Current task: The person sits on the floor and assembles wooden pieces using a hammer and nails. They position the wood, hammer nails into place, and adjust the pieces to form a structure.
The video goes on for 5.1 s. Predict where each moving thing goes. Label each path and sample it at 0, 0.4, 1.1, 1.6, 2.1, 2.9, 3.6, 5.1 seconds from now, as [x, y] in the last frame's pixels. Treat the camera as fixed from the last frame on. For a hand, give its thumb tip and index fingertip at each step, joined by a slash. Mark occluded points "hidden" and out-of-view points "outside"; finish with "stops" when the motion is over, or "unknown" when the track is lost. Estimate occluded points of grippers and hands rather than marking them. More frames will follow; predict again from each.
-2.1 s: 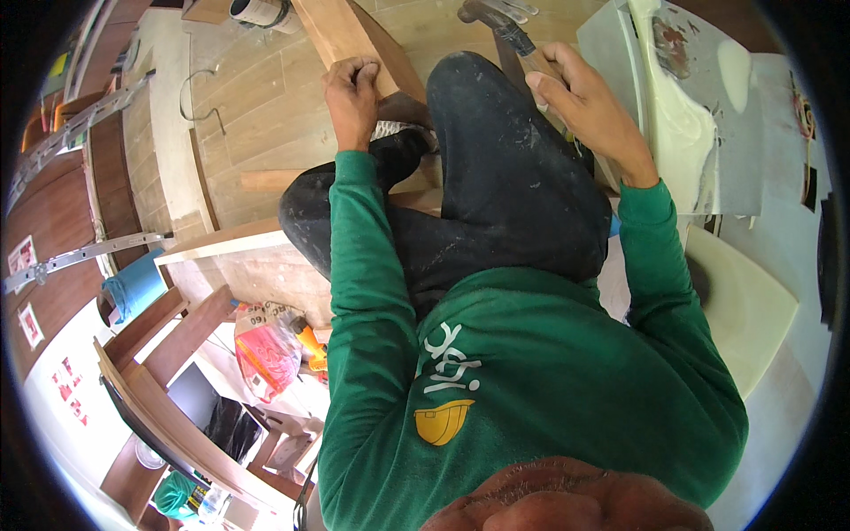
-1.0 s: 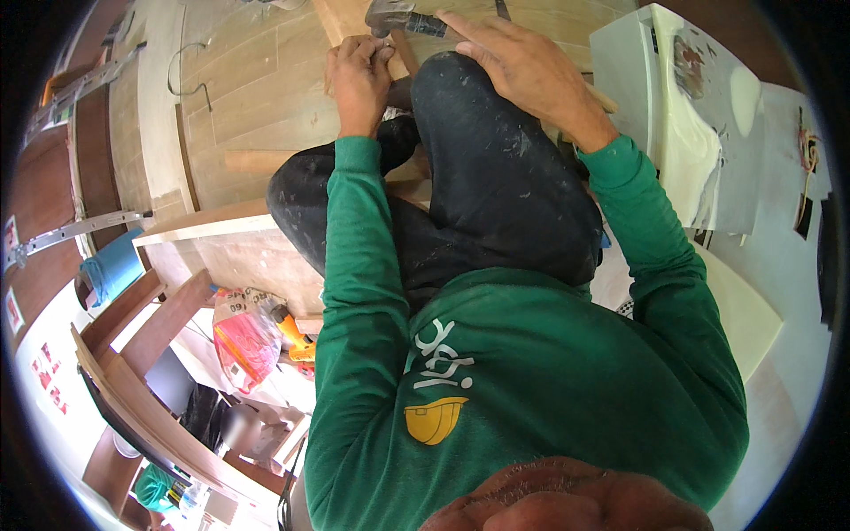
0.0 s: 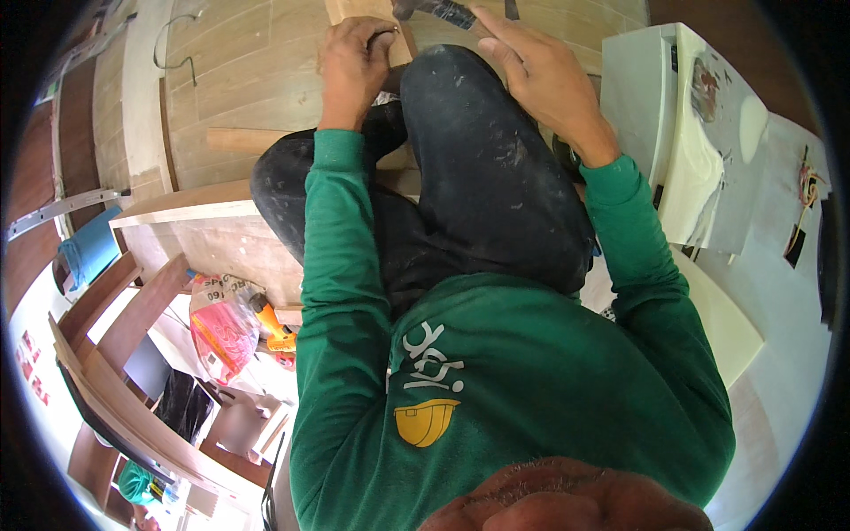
claw hammer with wooden handle: [478, 27] [562, 45] [561, 66] [559, 74] [500, 41] [459, 27] [461, 26] [557, 17]
wooden box frame: [369, 13] [376, 8] outside outside [361, 11] [361, 18] [361, 10] [368, 42]
left hand: [391, 36]/[387, 26] [411, 66]/[386, 33] [404, 51]/[376, 34] [401, 51]/[367, 34] [402, 50]/[367, 38] [415, 51]/[373, 43] [415, 52]/[374, 43] [265, 296]/[258, 291]
right hand: [491, 46]/[477, 4] [568, 55]/[567, 17] [566, 84]/[564, 51] [562, 93]/[560, 59] [513, 60]/[501, 21] [479, 39]/[454, 4] [479, 32]/outside [560, 36]/[556, 14]

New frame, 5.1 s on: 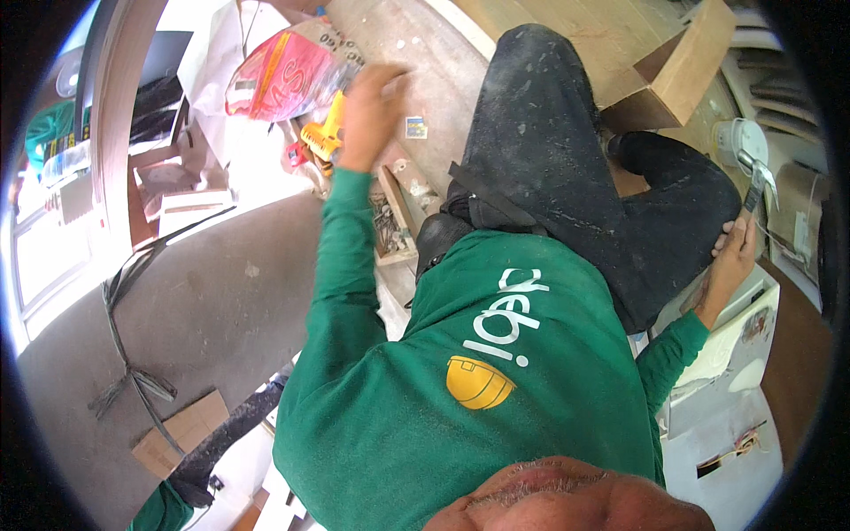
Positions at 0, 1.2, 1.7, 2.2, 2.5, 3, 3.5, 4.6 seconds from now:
claw hammer with wooden handle: [746, 212] [749, 206] [749, 212] [752, 216] [740, 216] [719, 201] [719, 216] [708, 167]
left hand: [414, 84]/[409, 75] [371, 219]/[376, 208] [362, 207]/[361, 208] [359, 198]/[359, 202] [376, 193]/[374, 196] [535, 59]/[537, 49] [653, 87]/[648, 78] [651, 91]/[653, 87]
right hand: [740, 220]/[745, 211] [741, 216]/[737, 210] [740, 220]/[735, 217] [742, 223]/[738, 216] [739, 219]/[739, 211] [723, 187]/[721, 177] [710, 234]/[727, 208] [698, 185]/[721, 162]

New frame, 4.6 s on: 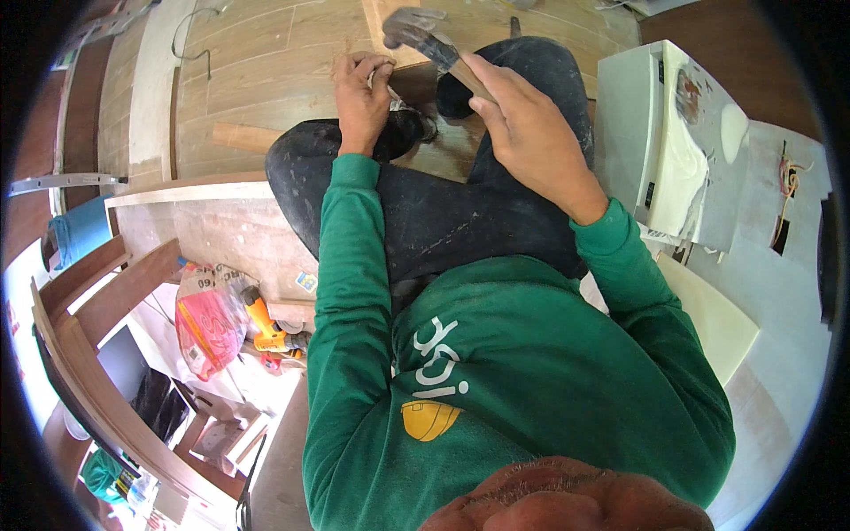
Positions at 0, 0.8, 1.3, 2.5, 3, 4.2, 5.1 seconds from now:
claw hammer with wooden handle: [467, 77] [448, 78] [476, 80] [444, 80] [454, 76] [463, 74] [467, 66]
wooden box frame: [398, 37] [398, 24] [404, 42] [405, 31] [403, 58] [404, 50] [412, 51]
left hand: [389, 67]/[388, 61] [391, 67]/[390, 57] [389, 65]/[387, 37] [387, 74]/[393, 52] [387, 71]/[389, 47] stops
right hand: [480, 103]/[471, 56] [461, 105]/[454, 63] [485, 98]/[481, 63] [457, 98]/[445, 58] [461, 93]/[454, 55] [479, 93]/[458, 59] [471, 81]/[466, 48]

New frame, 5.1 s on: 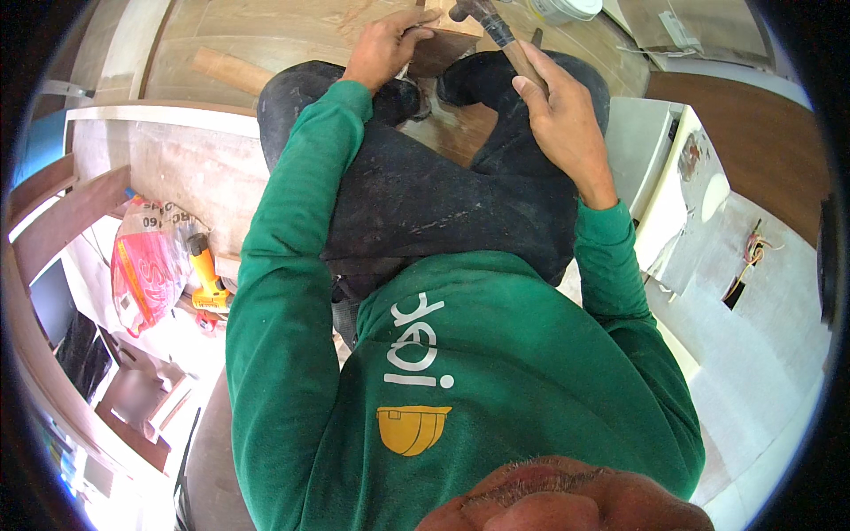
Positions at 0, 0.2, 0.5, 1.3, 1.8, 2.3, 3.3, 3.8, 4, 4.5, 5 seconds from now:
claw hammer with wooden handle: [521, 62] [516, 59] [506, 64] [493, 50] [486, 64] [501, 43] [495, 52] [482, 49] [487, 55] [570, 61] [578, 71]
wooden box frame: [449, 27] [445, 25] [443, 17] [443, 18] [446, 6] [445, 19] [443, 9] outside outside [436, 21] [436, 21]
left hand: [429, 32]/[435, 12] [430, 32]/[435, 12] [429, 31]/[434, 12] [428, 30]/[431, 15] [428, 30]/[433, 15] [429, 32]/[434, 15] [424, 30]/outside [428, 35]/[424, 29] [430, 32]/[425, 22] [194, 245]/[191, 239] [289, 329]/[285, 327]
right hand: [521, 78]/[525, 45] [515, 75]/[518, 44] [509, 77]/[512, 46] [500, 73]/[499, 30] [498, 83]/[494, 38] [515, 70]/[504, 27] [505, 78]/[497, 32] [500, 72]/[491, 31] [499, 71]/[492, 29] [564, 65]/[560, 49] [570, 58]/[561, 48]

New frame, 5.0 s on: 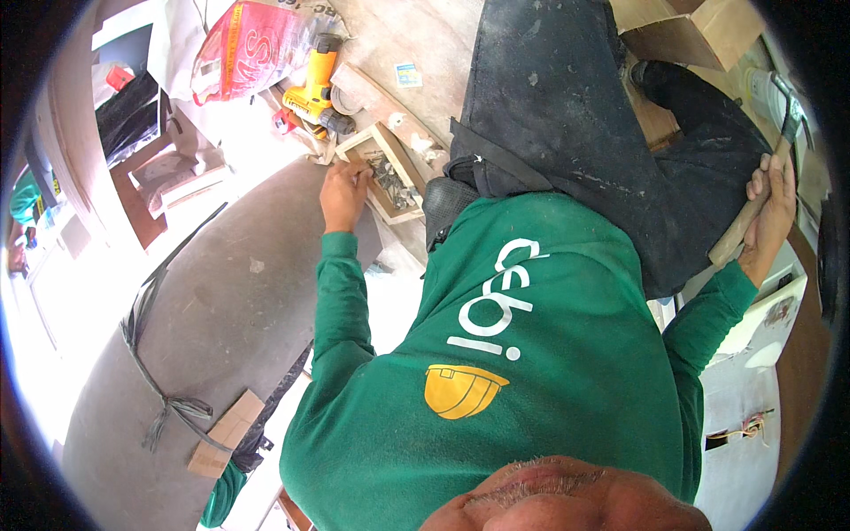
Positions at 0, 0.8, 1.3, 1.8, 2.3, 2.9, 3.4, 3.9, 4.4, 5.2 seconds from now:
claw hammer with wooden handle: [770, 173] [758, 187] [762, 182] [761, 189] [757, 187] [751, 171] [750, 172] [757, 202] [764, 172] [752, 134]
wooden box frame: [691, 29] [691, 29] [691, 29] [691, 29] [691, 29] [691, 29] [715, 24] [709, 23] [713, 21] [718, 20]
left hand: [367, 173]/[365, 168] [366, 176]/[368, 169] [367, 173]/[370, 165] [357, 169]/[358, 165] [349, 167]/[355, 161] [680, 6]/[690, 9] [715, 40]/[731, 33] [703, 32]/[721, 19] [706, 39]/[723, 21] [710, 41]/[729, 20]
right hand: [774, 159]/[771, 143] [772, 161]/[772, 141] [774, 164]/[772, 143] [774, 171]/[772, 146] [774, 167]/[769, 145] [755, 152]/[762, 136] [753, 153]/[761, 140] [752, 206]/[763, 181] [752, 183]/[781, 165] [740, 153]/[765, 126]

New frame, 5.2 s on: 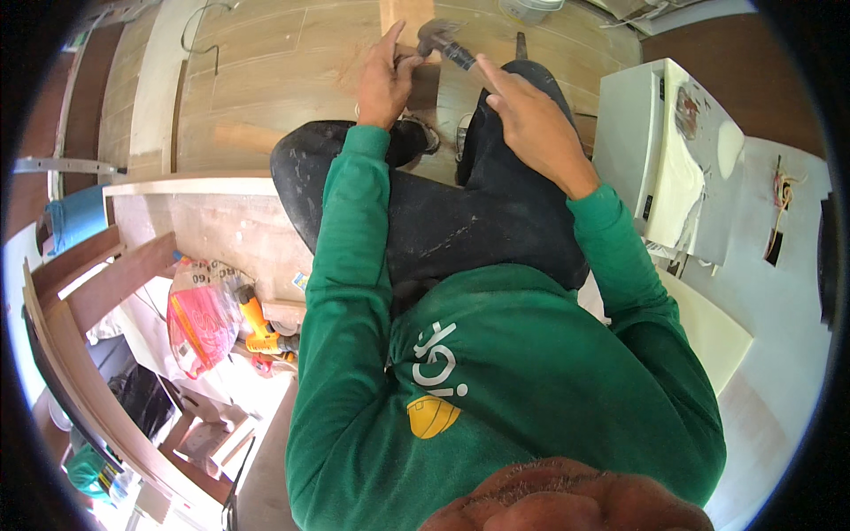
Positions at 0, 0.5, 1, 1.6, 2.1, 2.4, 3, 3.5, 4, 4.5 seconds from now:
claw hammer with wooden handle: [483, 77] [496, 92] [489, 90] [480, 90] [482, 87] [470, 90] [477, 93] [488, 89] [481, 93] [521, 89]
wooden box frame: [409, 29] [418, 36] [423, 36] [418, 40] [417, 37] [416, 27] [416, 24] [419, 23] [413, 17] [418, 11]
left hand: [414, 58]/[402, 24] [404, 46]/[393, 43] [417, 46]/[417, 46] [414, 48]/[417, 53] [415, 47]/[418, 52] [418, 49]/[419, 52] [423, 45]/[429, 44] [422, 47]/[426, 42] [421, 44]/[427, 45] [429, 37]/[423, 35]
right hand: [495, 100]/[482, 57] [495, 109]/[500, 62] [490, 111]/[498, 65] [492, 113]/[491, 68] [491, 111]/[490, 64] [481, 117]/[478, 68] [488, 120]/[484, 73] [495, 119]/[490, 67] [500, 117]/[489, 70] [532, 112]/[536, 73]

